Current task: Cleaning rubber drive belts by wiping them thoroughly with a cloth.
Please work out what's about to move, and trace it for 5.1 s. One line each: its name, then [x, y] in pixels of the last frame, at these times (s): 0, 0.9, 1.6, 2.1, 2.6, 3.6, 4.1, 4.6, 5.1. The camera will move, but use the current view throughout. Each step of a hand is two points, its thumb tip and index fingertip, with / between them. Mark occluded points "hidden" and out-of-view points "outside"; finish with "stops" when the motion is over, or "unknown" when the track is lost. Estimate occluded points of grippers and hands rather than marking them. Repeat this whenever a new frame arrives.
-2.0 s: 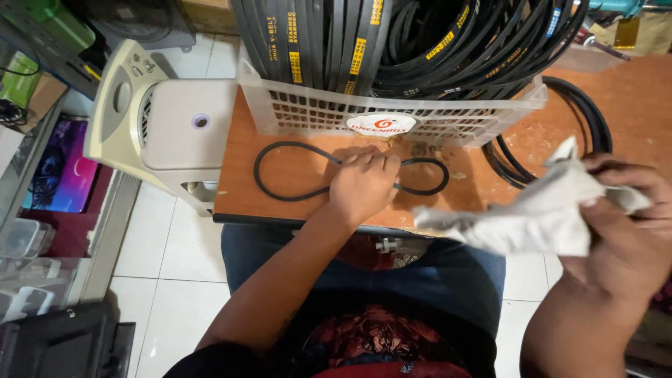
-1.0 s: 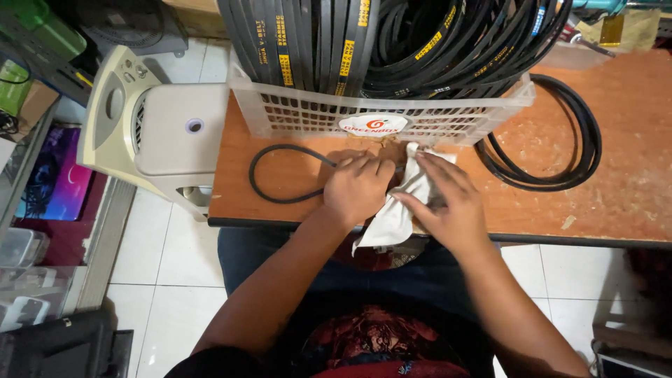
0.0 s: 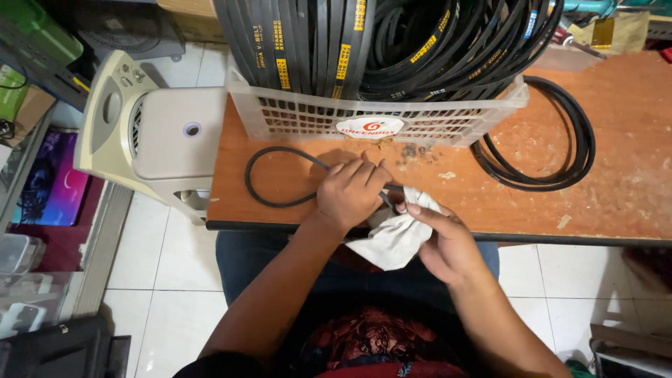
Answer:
black rubber drive belt: [323, 166] [335, 170] [348, 179] [352, 184] [369, 182] [440, 287] [442, 277] [457, 272] [409, 183]
white cloth: [397, 233] [410, 272] [424, 292] [412, 307] [460, 326] [550, 377] [559, 363] [573, 339] [461, 293]
left hand: [383, 164]/[379, 175] [390, 176]/[383, 190] [403, 193]/[386, 208] [405, 206]/[384, 219] [408, 212]/[397, 217] [401, 234]/[396, 221] [407, 237]/[394, 222] [406, 216]/[404, 206] [397, 195]/[399, 172]
right hand: [409, 207]/[400, 202] [401, 243]/[404, 249] [411, 266]/[425, 267] [423, 286]/[418, 280] [444, 303]/[464, 306] [642, 376]/[633, 369] unknown

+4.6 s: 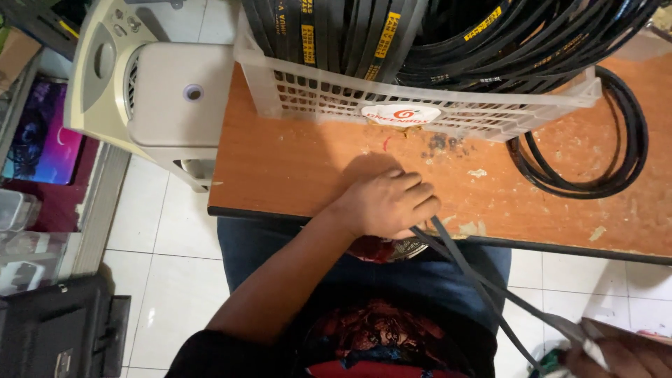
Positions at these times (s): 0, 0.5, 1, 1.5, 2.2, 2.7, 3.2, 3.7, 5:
black rubber drive belt: [475, 277] [439, 180] [467, 188] [436, 186] [480, 194] [436, 137] [450, 239] [424, 215] [402, 210]
white cloth: [588, 355] [479, 301] [439, 262] [473, 283] [572, 338] [501, 308] [564, 306] [618, 280] [471, 218]
left hand: [428, 214]/[427, 204] [426, 196]/[436, 174] [428, 208]/[465, 189] [425, 204]/[421, 182] [428, 251]/[462, 183] [483, 285]/[561, 268] [429, 239]/[424, 226] [375, 222]/[375, 200] [398, 225]/[385, 199]
right hand: [573, 376]/[561, 343] [466, 265]/[482, 281] [422, 219]/[422, 218] [449, 238]/[444, 244] [535, 299]/[534, 288] [467, 267]/[458, 256] [531, 273]/[543, 276] [632, 234]/[595, 229] [450, 219]/[464, 203]

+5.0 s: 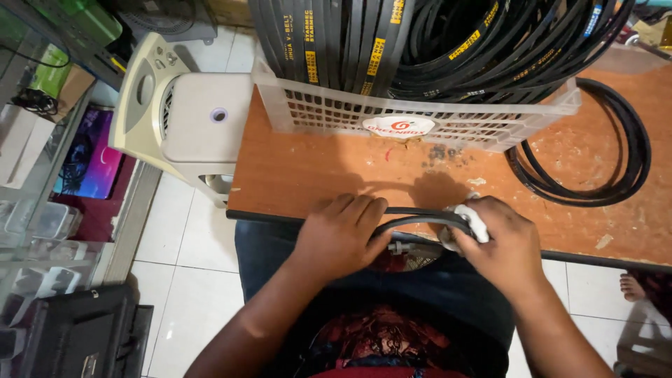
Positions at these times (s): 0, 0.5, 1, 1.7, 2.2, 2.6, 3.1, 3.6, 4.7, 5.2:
black rubber drive belt: [401, 215] [410, 240] [414, 268] [434, 308] [483, 305] [541, 318] [516, 286] [585, 326] [503, 221] [434, 179]
white cloth: [468, 224] [471, 239] [442, 286] [444, 303] [558, 278] [636, 210] [587, 212] hidden [573, 192] [525, 258]
left hand: [395, 227]/[382, 203] [395, 263]/[390, 248] [420, 287]/[411, 285] [433, 330]/[423, 314] [442, 316]/[445, 283] [484, 346]/[468, 345] [514, 317]/[509, 287] [481, 351]/[479, 325] [491, 265]/[482, 219] [390, 208]/[398, 199]
right hand: [449, 225]/[461, 209] [441, 262]/[458, 225] [445, 319]/[425, 287] [426, 293]/[420, 286] [525, 216]/[559, 248] [653, 168]/outside [586, 205]/[614, 249] unknown

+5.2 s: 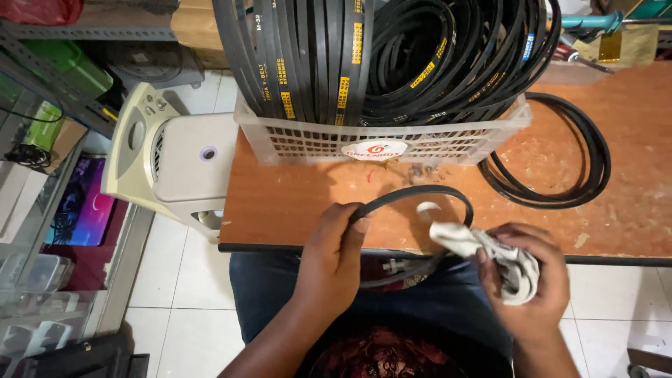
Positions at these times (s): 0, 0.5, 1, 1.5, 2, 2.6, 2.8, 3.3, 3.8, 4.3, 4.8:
black rubber drive belt: [404, 194] [388, 202] [444, 239] [438, 172] [452, 193] [479, 285] [479, 292] [437, 275] [388, 195] [412, 190] [395, 195]
white cloth: [499, 260] [561, 270] [562, 218] [484, 278] [473, 312] [526, 218] [521, 217] [478, 207] [424, 205] [433, 216] [426, 247]
left hand: [366, 224]/[376, 216] [328, 239]/[342, 226] [410, 264]/[414, 248] [434, 298]/[432, 294] [450, 328]/[447, 313] [447, 324]/[446, 307] [437, 330]/[443, 309] [400, 293]/[415, 289] [366, 210]/[371, 187] [409, 201]/[409, 164] [379, 176]/[389, 156]
right hand: [482, 256]/[504, 241] [554, 256]/[567, 237] [558, 223]/[626, 200] [466, 297]/[481, 278] [452, 365]/[463, 316] [546, 239]/[523, 223] [542, 226]/[514, 211] [513, 199]/[477, 196] [408, 206]/[421, 189] [391, 236]/[388, 215] [431, 246]/[433, 228]

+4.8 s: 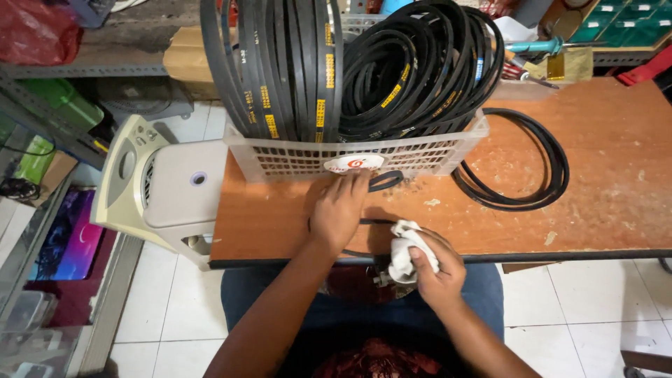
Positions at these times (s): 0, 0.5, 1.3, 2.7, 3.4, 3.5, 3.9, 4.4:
black rubber drive belt: [376, 205] [377, 217] [373, 216] [378, 219] [382, 256] [406, 266] [417, 197] [387, 202]
white cloth: [407, 252] [461, 247] [432, 242] [421, 197] [486, 273] [493, 275] [458, 263] [402, 261]
left hand: [361, 189]/[368, 170] [364, 187]/[372, 185] [359, 203]/[361, 179] [385, 221]/[378, 192] [342, 188]/[343, 175] [351, 197]/[352, 184] [384, 213]/[392, 191] [399, 253]/[396, 220]
right hand: [412, 250]/[413, 233] [469, 242]/[472, 231] [411, 226]/[413, 215] [394, 202]/[396, 184] [476, 252]/[479, 252] [487, 247]/[486, 252] [452, 236]/[454, 233] [389, 237]/[384, 234]

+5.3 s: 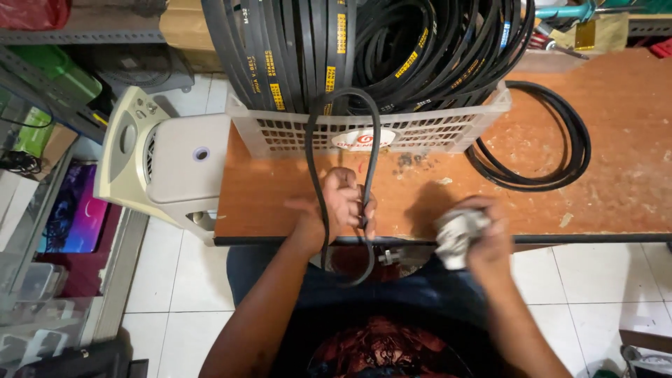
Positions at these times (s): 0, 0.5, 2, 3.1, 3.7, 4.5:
black rubber drive belt: [346, 184] [381, 196] [388, 193] [378, 178] [379, 176] [391, 186]
white cloth: [458, 237] [538, 198] [460, 203] [407, 195] [401, 197] [460, 190]
left hand: [360, 186]/[371, 186] [397, 218]/[391, 168] [384, 194]/[387, 177] [381, 191]/[372, 161] [376, 192]/[376, 161] [396, 211]/[388, 174]
right hand: [453, 229]/[456, 208] [554, 198]/[589, 176] [460, 206]/[467, 183] [409, 195]/[419, 182] [399, 195]/[404, 187] [458, 180]/[481, 146]

